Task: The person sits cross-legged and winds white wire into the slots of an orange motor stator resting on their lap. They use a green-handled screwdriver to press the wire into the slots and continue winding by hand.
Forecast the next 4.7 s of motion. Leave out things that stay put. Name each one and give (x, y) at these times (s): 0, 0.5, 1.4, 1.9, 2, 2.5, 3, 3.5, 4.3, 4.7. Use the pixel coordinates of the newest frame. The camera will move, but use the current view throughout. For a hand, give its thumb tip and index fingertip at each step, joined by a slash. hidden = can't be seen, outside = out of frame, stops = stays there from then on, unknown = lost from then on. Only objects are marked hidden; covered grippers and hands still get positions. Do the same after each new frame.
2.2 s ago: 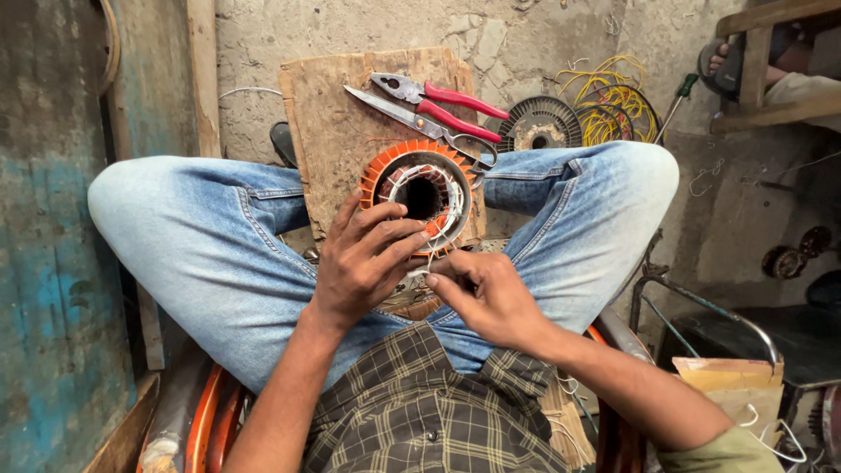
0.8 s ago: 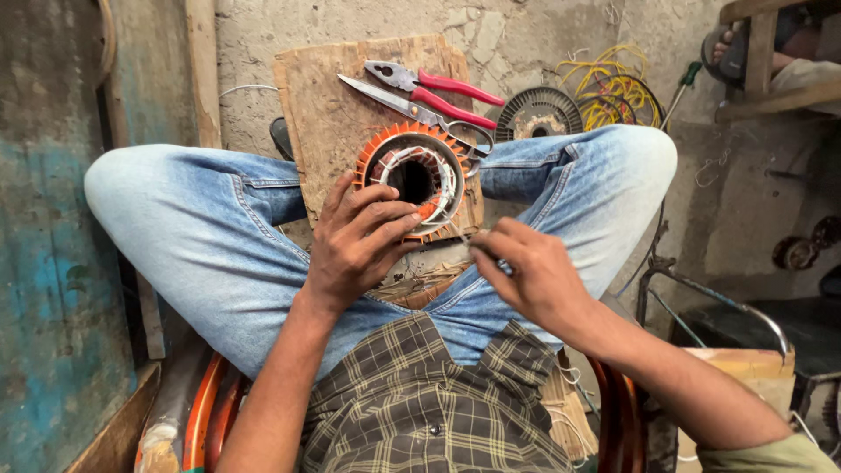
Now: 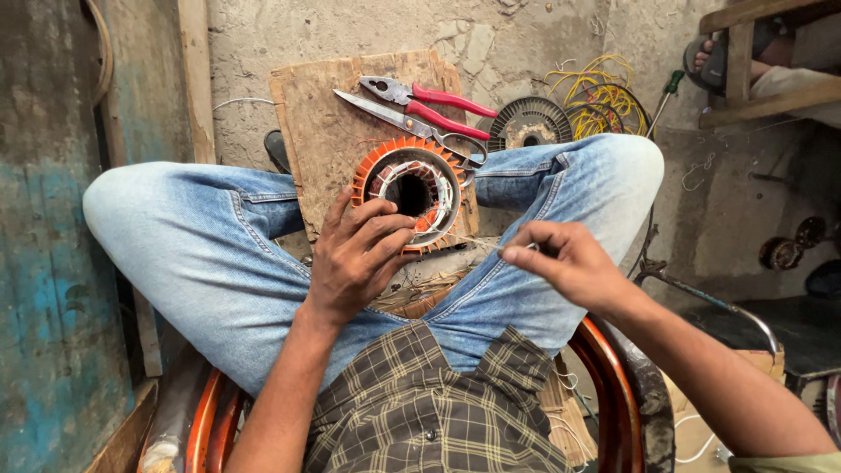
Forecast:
white binding string: (473, 240) (440, 190) (454, 227) (388, 183) (386, 182) (447, 212) (383, 175) (437, 199) (467, 204) (474, 208)
left hand: (416, 257)/(413, 231) (419, 256)/(414, 237) (426, 221)/(422, 214) (441, 247)/(420, 210) (440, 249)/(419, 214) (433, 253)/(419, 223) (441, 246)/(415, 212) (442, 247)/(418, 213) (452, 222)/(451, 199) (453, 219)/(448, 214)
right hand: (505, 251)/(505, 255) (454, 180)/(459, 194) (521, 207)/(502, 230) (396, 142)/(416, 166) (373, 130)/(397, 154) (498, 207)/(509, 225) (401, 182)/(412, 192) (467, 165)/(480, 191) (472, 226)/(481, 211) (474, 225)/(480, 213)

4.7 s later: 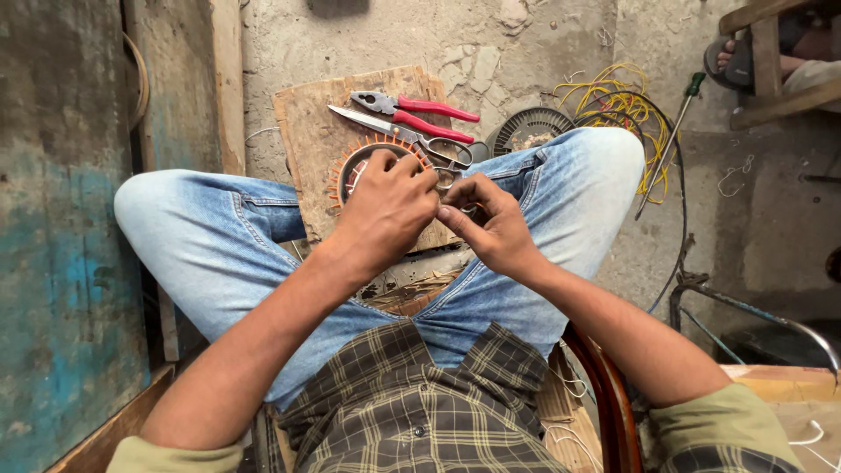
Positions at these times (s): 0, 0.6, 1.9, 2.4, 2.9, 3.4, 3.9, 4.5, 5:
white binding string: (440, 197) (432, 198) (424, 209) (418, 209) (412, 206) (409, 203) (416, 215) (414, 198) (412, 201)
left hand: (420, 207)/(416, 204) (414, 202)/(413, 183) (417, 207)/(428, 171) (411, 209)/(407, 195) (385, 195)/(393, 179) (380, 206)/(378, 204) (384, 208)/(382, 202) (398, 217)/(395, 211) (389, 226)/(393, 215)
right hand: (441, 213)/(449, 203) (445, 206)/(449, 198) (438, 222)/(438, 212) (432, 220)/(433, 209) (429, 217)/(433, 207) (425, 201)/(437, 198) (455, 230)/(457, 221) (429, 191)/(429, 179) (431, 201)/(436, 198)

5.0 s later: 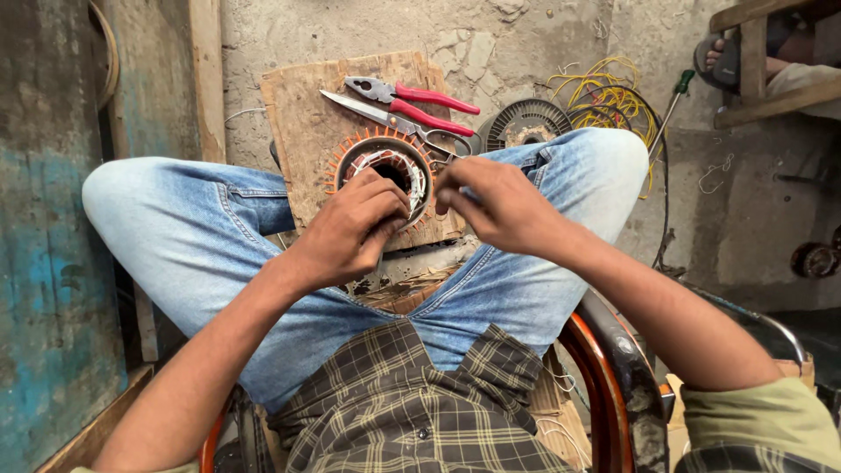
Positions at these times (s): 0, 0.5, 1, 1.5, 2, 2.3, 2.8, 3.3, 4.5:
white binding string: (420, 200) (414, 211) (412, 193) (410, 200) (428, 210) (429, 204) (430, 216) (413, 177) (420, 210)
left hand: (396, 225)/(400, 214) (403, 227)/(404, 215) (406, 214)/(404, 195) (398, 203)/(396, 191) (383, 205)/(383, 193) (407, 211)/(402, 207) (400, 215)/(389, 206) stops
right hand: (441, 201)/(446, 197) (427, 210)/(427, 201) (419, 206)/(425, 194) (423, 197)/(426, 190) (454, 219)/(457, 212) (453, 212)/(458, 209) (459, 225)/(462, 227) (444, 221)/(439, 231) (426, 227)/(440, 207)

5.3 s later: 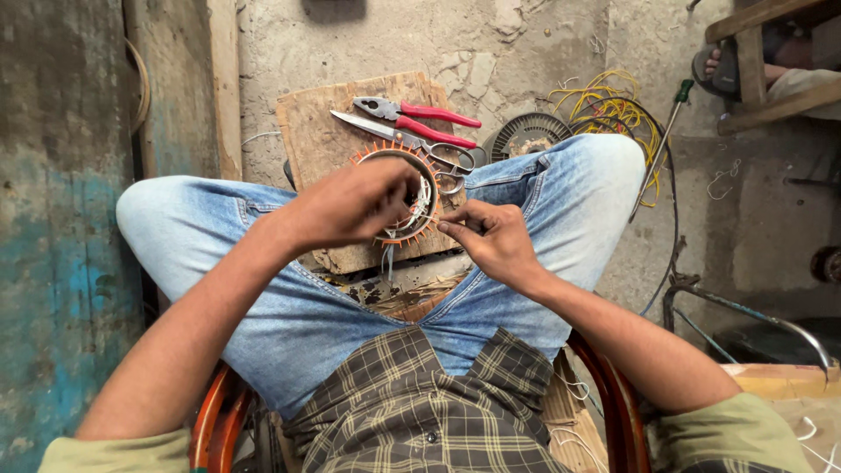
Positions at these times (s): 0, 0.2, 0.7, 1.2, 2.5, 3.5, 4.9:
left hand: (405, 217)/(409, 195) (401, 219)/(398, 206) (385, 224)/(392, 207) (414, 217)/(408, 220) (385, 217)/(397, 209) (411, 216)/(409, 210) (396, 220)/(392, 219)
right hand: (443, 225)/(445, 218) (441, 225)/(442, 219) (449, 233)/(450, 231) (431, 262)/(441, 256) (445, 239)/(445, 230) (448, 217)/(458, 218) (455, 226)/(460, 229)

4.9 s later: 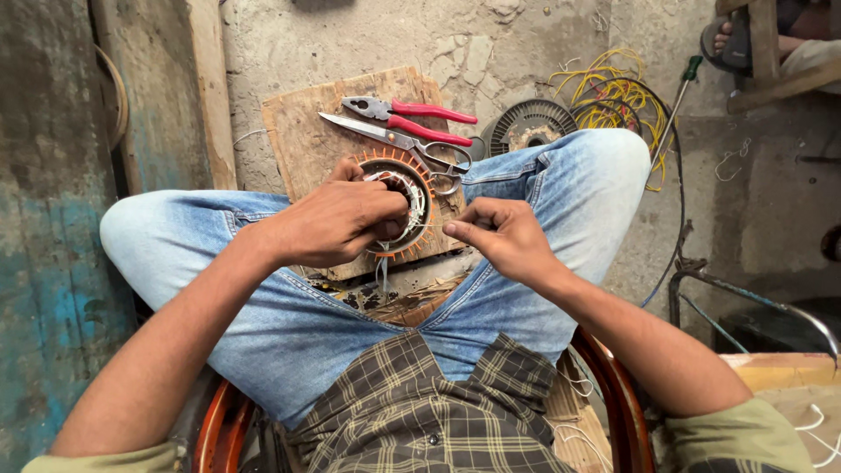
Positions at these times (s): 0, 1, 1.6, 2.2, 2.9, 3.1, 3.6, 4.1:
white binding string: (424, 226) (410, 216) (412, 234) (415, 229) (419, 218) (408, 209) (393, 208) (403, 201)
left hand: (389, 230)/(385, 229) (409, 251)/(412, 240) (400, 236)/(406, 197) (377, 232)/(390, 219) (399, 242)/(394, 231) (399, 241)/(393, 228) (403, 243)/(410, 237) (397, 248)/(404, 237)
right hand: (452, 231)/(457, 234) (419, 240)/(408, 225) (438, 264)/(433, 253) (442, 235)/(439, 225) (434, 224)/(439, 216) (420, 207)/(433, 199) (388, 191)/(396, 176) (405, 196)/(415, 182)

